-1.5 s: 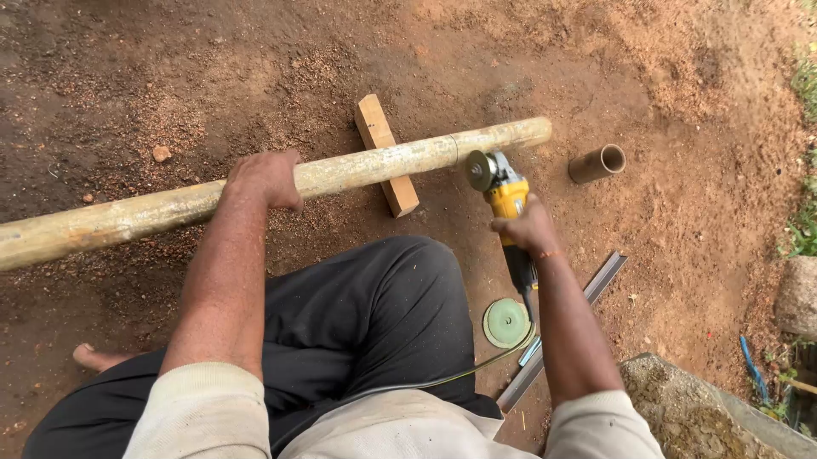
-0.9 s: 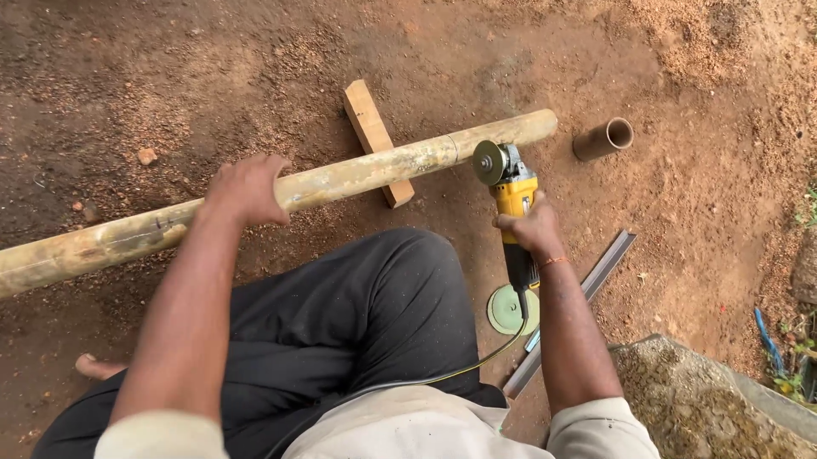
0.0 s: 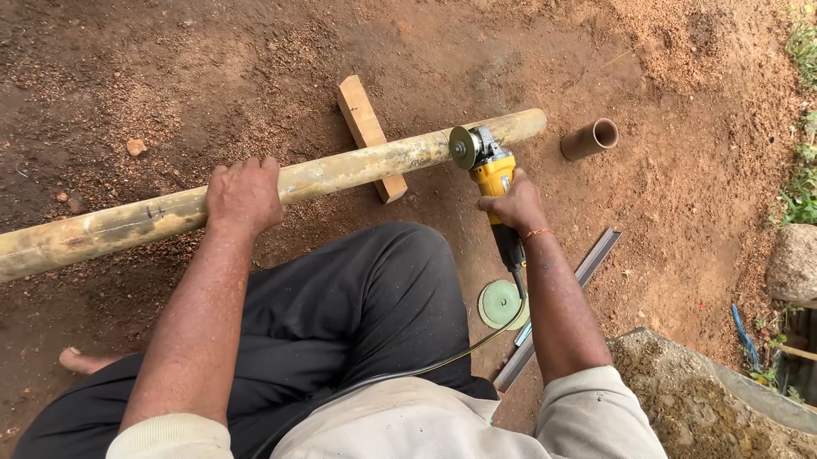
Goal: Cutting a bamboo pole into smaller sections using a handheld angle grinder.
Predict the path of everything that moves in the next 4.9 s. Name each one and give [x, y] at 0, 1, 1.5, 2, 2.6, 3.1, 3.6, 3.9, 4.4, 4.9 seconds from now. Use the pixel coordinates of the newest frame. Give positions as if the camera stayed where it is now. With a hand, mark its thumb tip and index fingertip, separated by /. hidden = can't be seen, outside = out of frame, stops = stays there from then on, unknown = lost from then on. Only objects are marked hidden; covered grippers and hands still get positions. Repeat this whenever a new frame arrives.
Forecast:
long bamboo-coloured pole: [283, 185] [286, 183] [285, 182] [284, 183] hidden hidden [234, 163] [246, 174] stops
yellow angle grinder: [497, 186] [497, 183] [500, 179] [503, 194] [463, 205] [453, 206] [464, 183] [466, 175] [460, 173] [459, 172]
right hand: [482, 206]/[506, 182] [482, 203]/[508, 177] [484, 200]/[511, 172] [486, 214]/[512, 189] [449, 227]/[471, 198] [435, 223]/[458, 195] [445, 198]/[468, 173] stops

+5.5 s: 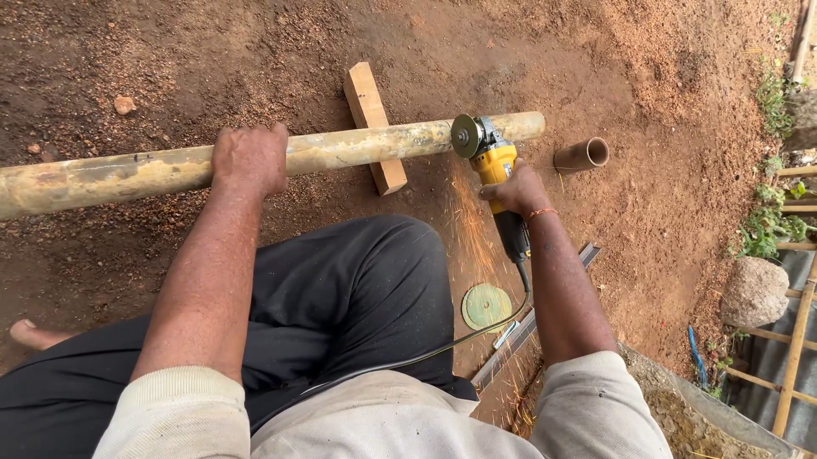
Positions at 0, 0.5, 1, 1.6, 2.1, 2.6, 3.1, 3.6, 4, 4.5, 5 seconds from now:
long bamboo-coloured pole: [286, 156] [288, 154] [287, 153] [286, 153] [226, 158] [187, 152] [221, 151] [251, 132] [271, 149] [268, 133] [269, 132]
yellow angle grinder: [497, 173] [495, 169] [494, 168] [493, 169] [510, 224] [543, 205] [516, 209] [558, 219] [541, 205] [496, 164] [484, 151]
left hand: [273, 181]/[270, 146] [270, 180]/[268, 145] [271, 179]/[268, 143] [275, 183]/[269, 145] [281, 179]/[274, 138] [199, 188]/[171, 106] [147, 190]/[131, 158] [275, 129]/[268, 100] [266, 164]/[257, 125] [263, 162]/[248, 124] [259, 165]/[250, 128]
right hand: [482, 195]/[506, 172] [480, 193]/[504, 170] [481, 193]/[508, 169] [479, 195]/[505, 170] [492, 231]/[505, 217] [533, 207]/[525, 193] [506, 214]/[498, 200] [543, 229]/[541, 209] [521, 215]/[536, 192] [477, 183]/[505, 160] [468, 172]/[493, 148]

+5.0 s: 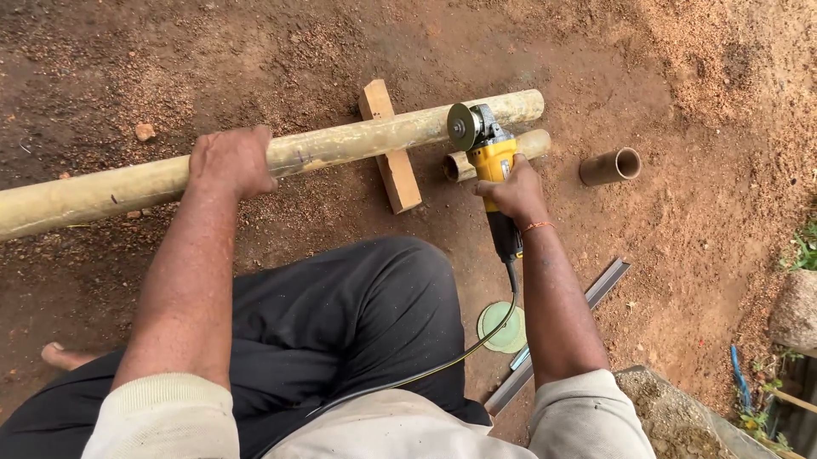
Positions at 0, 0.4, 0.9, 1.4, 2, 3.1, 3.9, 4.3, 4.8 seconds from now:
long bamboo-coloured pole: [278, 156] [278, 154] [280, 155] [281, 154] [280, 155] [279, 158] [256, 156] [220, 164] [186, 172]
yellow angle grinder: [494, 170] [492, 165] [491, 164] [491, 166] [491, 167] [492, 164] [497, 158] [505, 164] [511, 164]
left hand: [268, 187]/[260, 151] [270, 188]/[263, 153] [274, 189]/[263, 154] [277, 189]/[265, 151] [277, 191]/[267, 152] [273, 187]/[264, 151] [280, 185]/[270, 147] [286, 178]/[278, 150] [291, 176]/[289, 151]
right hand: [477, 191]/[504, 167] [476, 188]/[502, 165] [476, 187]/[502, 164] [474, 190]/[502, 166] [474, 189]/[505, 165] [471, 186]/[503, 161] [478, 183]/[512, 157] [485, 184]/[512, 158] [493, 185]/[520, 162]

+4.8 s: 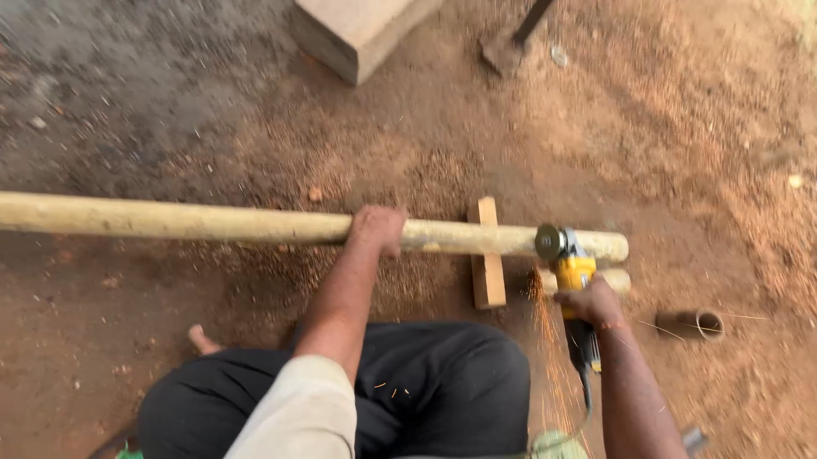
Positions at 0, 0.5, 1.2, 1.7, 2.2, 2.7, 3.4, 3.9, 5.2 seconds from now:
long bamboo-coloured pole: [314, 228] [352, 228] [363, 227] [365, 229] [362, 227] [362, 228] [365, 231] [372, 243] [376, 242]

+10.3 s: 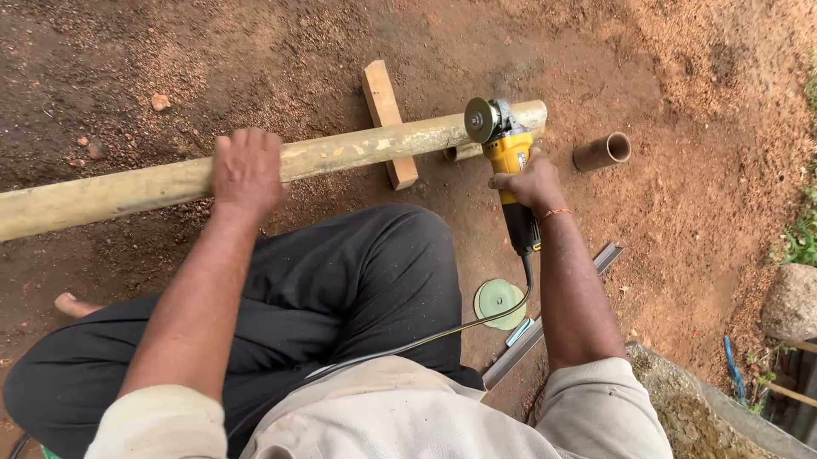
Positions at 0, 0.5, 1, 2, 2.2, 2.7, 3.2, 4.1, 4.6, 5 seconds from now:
yellow angle grinder: [509, 162] [496, 165] [495, 157] [492, 155] [492, 154] [491, 158] [505, 176] [499, 154] stops
left hand: [283, 181]/[269, 148] [263, 165]/[262, 148] [265, 166]/[263, 146] [267, 171]/[262, 148] [268, 173]/[262, 148] [269, 176]/[261, 147] [270, 186]/[263, 152] [260, 188]/[254, 160] [259, 179]/[257, 155] [258, 178]/[257, 155]
right hand: [492, 183]/[519, 161] [483, 188]/[509, 167] [481, 179]/[508, 157] [478, 179]/[506, 156] [478, 180]/[506, 156] [477, 184]/[505, 158] [488, 199]/[511, 180] [483, 178]/[509, 152] stops

